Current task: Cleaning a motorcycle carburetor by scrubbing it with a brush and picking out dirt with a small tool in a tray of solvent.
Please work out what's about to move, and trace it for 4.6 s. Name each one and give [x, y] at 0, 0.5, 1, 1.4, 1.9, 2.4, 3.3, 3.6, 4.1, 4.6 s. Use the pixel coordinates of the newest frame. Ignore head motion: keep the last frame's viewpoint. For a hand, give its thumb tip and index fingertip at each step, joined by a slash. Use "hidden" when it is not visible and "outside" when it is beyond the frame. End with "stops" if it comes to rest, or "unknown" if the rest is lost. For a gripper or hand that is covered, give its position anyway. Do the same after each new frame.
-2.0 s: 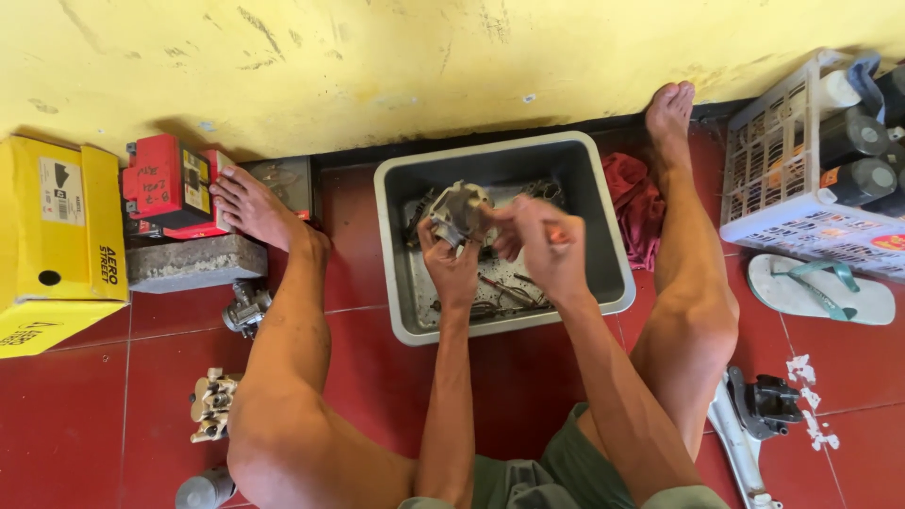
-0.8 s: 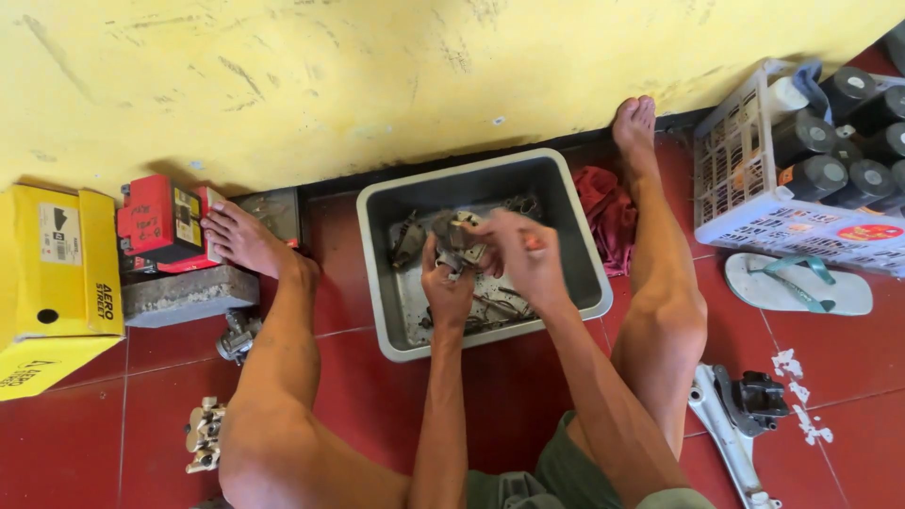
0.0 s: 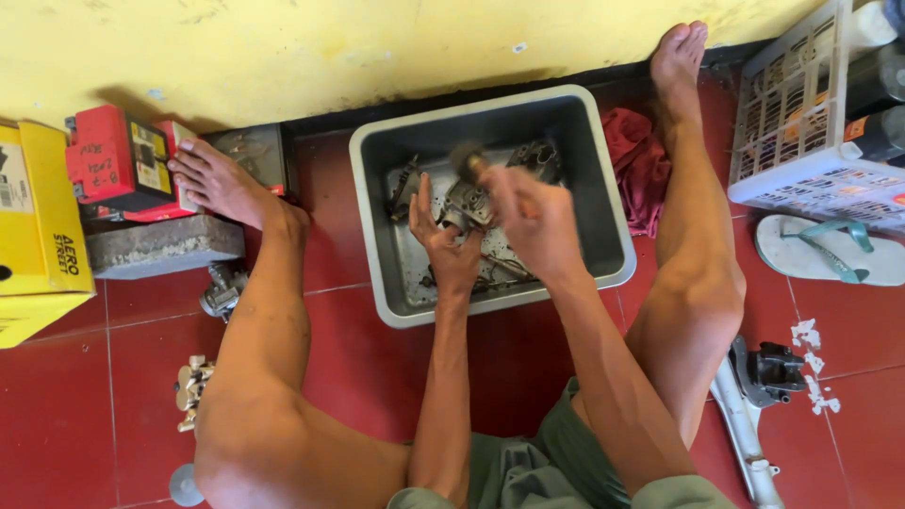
silver metal carburetor body: [465, 206] [466, 212] [448, 191] [449, 195] [443, 187] [447, 188] [440, 186] [437, 194] [454, 197] [442, 194]
paintbrush with orange handle: [495, 181] [493, 180] [490, 189] [492, 188] [473, 187] [478, 200] [474, 185] [469, 192] [484, 186] [473, 199]
left hand: [480, 214]/[440, 174] [487, 214]/[485, 215] [470, 200]/[465, 200] [456, 208]/[457, 200] [427, 193]/[450, 194] [418, 187]/[449, 197] [417, 193]/[430, 178] [415, 195]/[429, 180] [427, 196]/[443, 188] [419, 187]/[440, 184]
right hand: [491, 175]/[481, 185] [507, 164]/[485, 184] [488, 182]/[473, 188] [485, 192]/[480, 183] [462, 202]/[458, 190] [457, 185]/[471, 209] [472, 195]/[463, 169] [466, 199]/[461, 175] [474, 186]/[470, 173] [465, 196]/[464, 202]

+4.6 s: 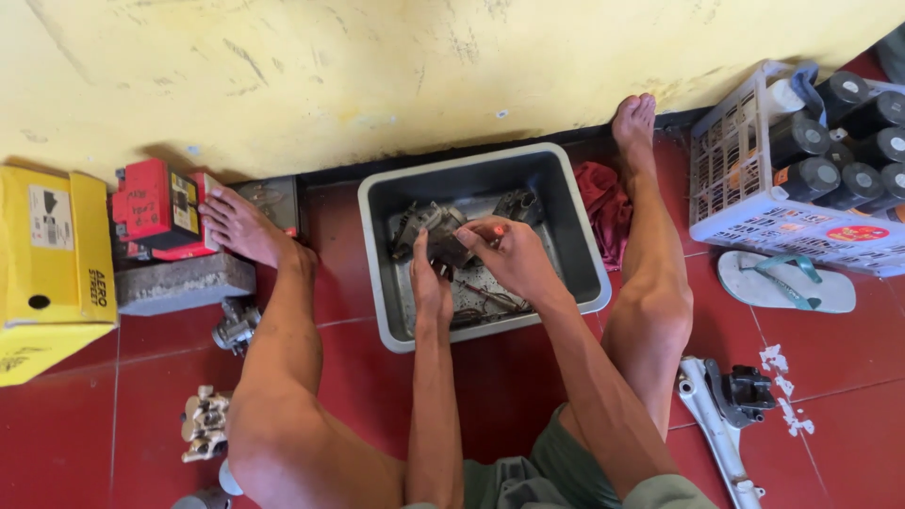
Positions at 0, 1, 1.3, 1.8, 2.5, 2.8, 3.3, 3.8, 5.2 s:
silver metal carburetor body: [443, 238] [447, 231] [447, 230] [446, 225] [444, 222] [432, 221] [427, 210] [454, 223] [449, 228]
paintbrush with orange handle: [471, 239] [472, 227] [480, 220] [492, 216] [497, 199] [520, 195] [542, 174] [559, 200] [530, 221]
left hand: [422, 231]/[441, 229] [427, 234]/[439, 224] [425, 235]/[436, 224] [425, 235]/[435, 222] [446, 238]/[450, 227] [432, 233]/[433, 223] [447, 222]/[417, 241] [438, 234]/[429, 209] [416, 229]/[411, 204]
right hand: [465, 236]/[464, 241] [460, 229]/[457, 223] [475, 223]/[468, 224] [479, 213]/[477, 228] [492, 202]/[483, 190] [513, 195]/[504, 184] [537, 179]/[545, 152] [559, 175]/[547, 186] [489, 226]/[498, 217]

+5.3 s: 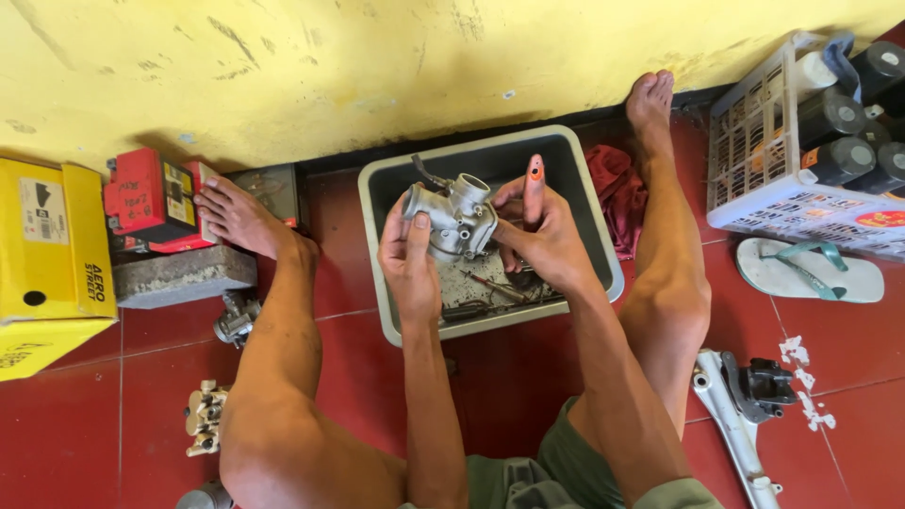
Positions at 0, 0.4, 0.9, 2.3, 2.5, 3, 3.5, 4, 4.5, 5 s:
silver metal carburetor body: [452, 218] [463, 216] [463, 247] [465, 237] [457, 226] [450, 236] [455, 236] [445, 240] [441, 230] [439, 231]
paintbrush with orange handle: [532, 212] [533, 217] [529, 220] [533, 235] [528, 239] [516, 235] [523, 209] [484, 240] [499, 214] [476, 244]
left hand: [423, 220]/[414, 193] [417, 213]/[424, 190] [430, 233]/[443, 233] [459, 254]/[455, 223] [449, 253]/[411, 196] [423, 236]/[441, 226] [421, 233]/[440, 224] [420, 231]/[439, 225] [414, 233]/[428, 223] [417, 233]/[431, 224]
right hand: [489, 225]/[501, 207] [499, 227]/[506, 209] [504, 228]/[496, 218] [496, 243]/[489, 230] [492, 237]/[485, 241] [479, 234]/[474, 229] [534, 187]/[504, 203] [468, 230]/[462, 233] [484, 223]/[479, 195] [470, 250]/[461, 237]

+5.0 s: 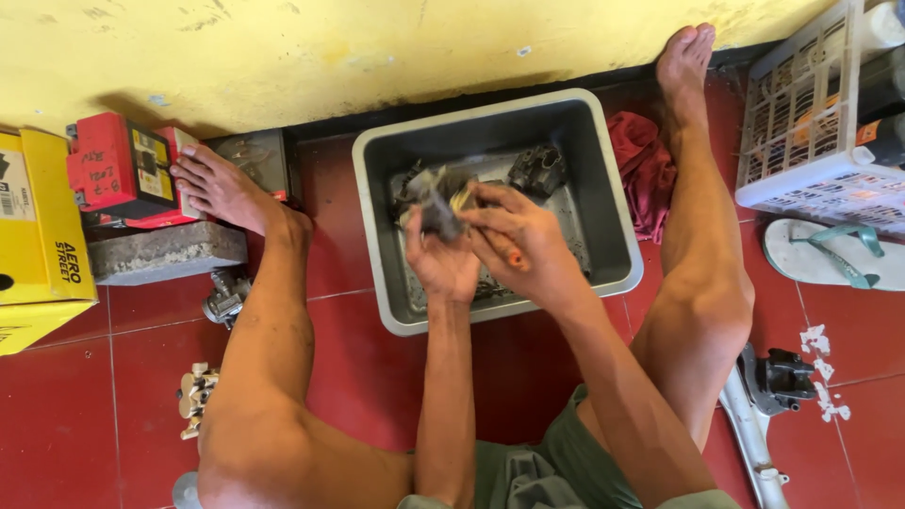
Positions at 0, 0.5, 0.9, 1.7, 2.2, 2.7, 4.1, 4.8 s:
silver metal carburetor body: [438, 205] [446, 215] [446, 213] [456, 217] [449, 218] [447, 214] [428, 197] [421, 190]
paintbrush with orange handle: [478, 226] [493, 225] [487, 230] [525, 194] [505, 222] [511, 216] [499, 205] [466, 217]
left hand: [414, 207]/[429, 197] [405, 207]/[434, 196] [409, 203]/[446, 197] [413, 202]/[456, 193] [410, 203]/[444, 196] [411, 199]/[446, 190] [398, 208]/[420, 198] [393, 195]/[421, 170]
right hand: [471, 232]/[461, 217] [475, 238]/[468, 231] [474, 237]/[463, 236] [504, 203]/[494, 197] [495, 234]/[487, 234] [487, 226]/[474, 216] [482, 212]/[471, 200] [466, 239]/[453, 234]

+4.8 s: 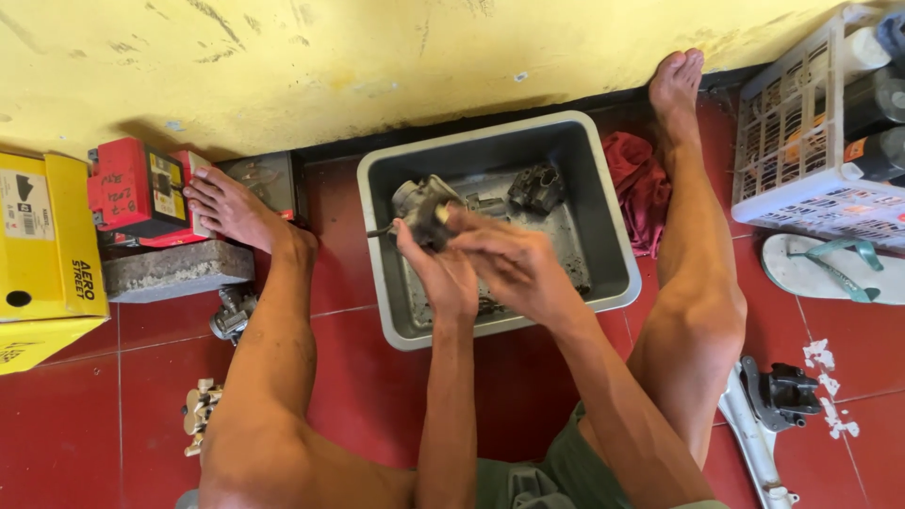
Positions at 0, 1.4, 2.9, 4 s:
silver metal carburetor body: [424, 209] [446, 222] stops
paintbrush with orange handle: [467, 233] [504, 222] [514, 231] [497, 248]
left hand: [398, 214]/[424, 191] [428, 224]/[442, 210] [426, 228]/[445, 218] [419, 225]/[443, 212]
right hand: [467, 255]/[454, 250] [491, 234]/[482, 226] [498, 239]/[490, 232] [485, 258]/[475, 253]

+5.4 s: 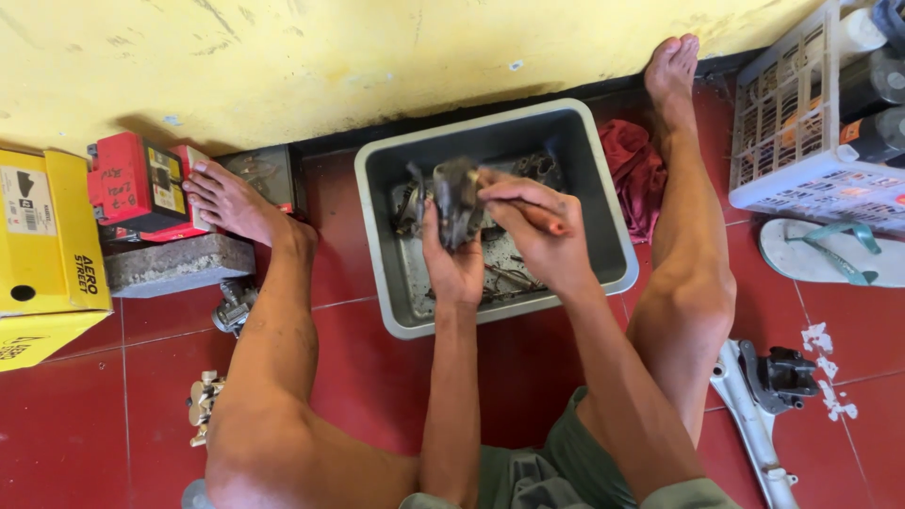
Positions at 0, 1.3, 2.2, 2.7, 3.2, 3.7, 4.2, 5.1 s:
paintbrush with orange handle: [506, 201] [511, 197] [497, 204] [524, 186] [514, 190] [487, 215] [503, 195] [521, 183]
left hand: [425, 202]/[436, 194] [426, 205]/[429, 193] [438, 206]/[426, 193] [434, 208]/[429, 193] [443, 210]/[429, 186] [424, 219]/[418, 185] [445, 209]/[435, 182] [483, 217]/[448, 184]
right hand: [487, 205]/[482, 197] [489, 198]/[481, 195] [475, 212]/[467, 207] [505, 191]/[493, 181] [495, 192]/[481, 188] [479, 224]/[461, 215] [489, 206]/[471, 196] [502, 190]/[487, 183]

